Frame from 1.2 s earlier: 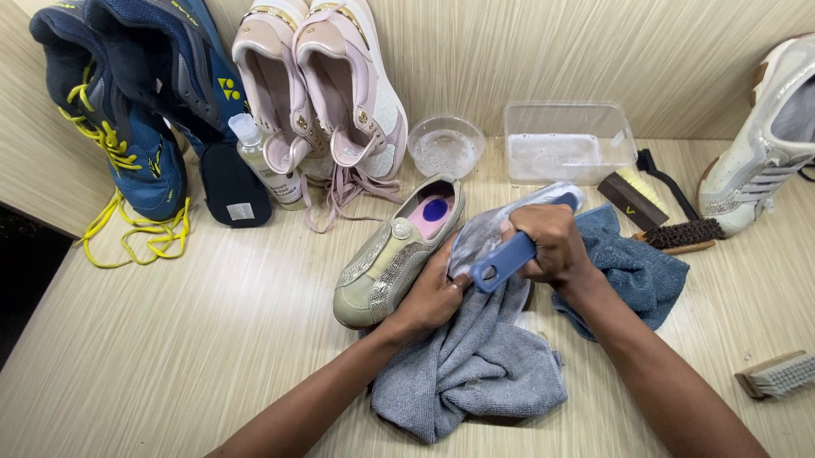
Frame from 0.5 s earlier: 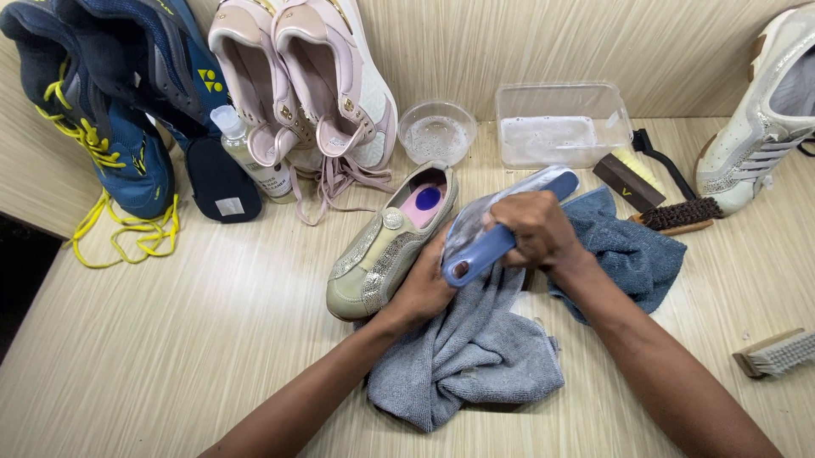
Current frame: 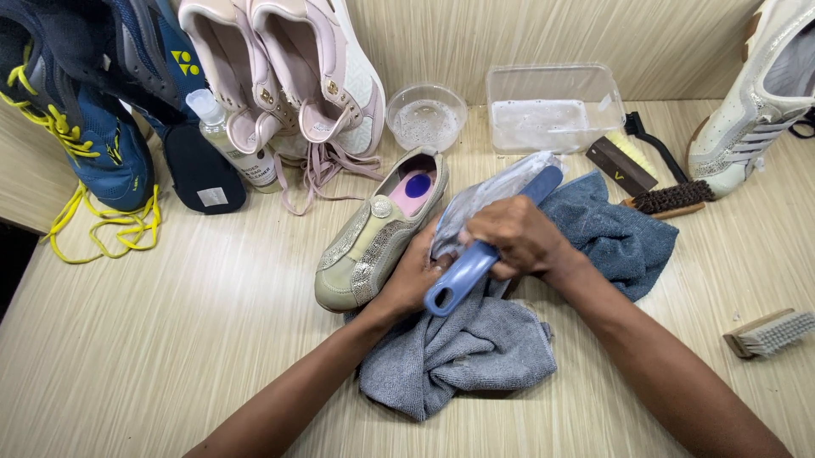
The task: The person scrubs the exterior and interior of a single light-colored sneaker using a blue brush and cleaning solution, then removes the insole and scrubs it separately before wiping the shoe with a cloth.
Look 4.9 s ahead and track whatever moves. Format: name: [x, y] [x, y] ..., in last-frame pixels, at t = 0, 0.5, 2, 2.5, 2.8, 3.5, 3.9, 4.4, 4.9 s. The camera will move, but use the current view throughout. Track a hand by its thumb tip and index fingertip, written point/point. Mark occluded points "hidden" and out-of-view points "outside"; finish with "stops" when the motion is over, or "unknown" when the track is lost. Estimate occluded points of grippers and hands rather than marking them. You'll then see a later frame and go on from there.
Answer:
blue long-handled brush: [497, 239] [465, 292] [615, 237] [619, 285] stops
grey insole: [486, 197] [487, 191] [496, 198] [492, 197] [513, 187] [497, 202] [484, 200] [483, 193] [477, 193]
dark blue cloth: [614, 237] [614, 237] [606, 258] [608, 203] [444, 231] [583, 189] [585, 195] stops
grey towel: [452, 346] [452, 346] [452, 346] [452, 346] [452, 346] [452, 346] [442, 308] [459, 286] [474, 287]
left hand: [450, 259]/[453, 207] [434, 222]/[442, 197] [432, 221]/[434, 202] [435, 218]/[447, 203] [444, 227]/[456, 209] [436, 222]/[449, 204] [427, 216]/[443, 206] [423, 206]/[428, 199] [422, 207]/[434, 197]
right hand: [463, 254]/[481, 248] [434, 296]/[450, 292] [631, 245]/[651, 212] [681, 181]/[677, 172] [432, 263]/[418, 219] [585, 191]/[585, 159] [491, 349]/[449, 312] [546, 293]/[531, 284] unknown

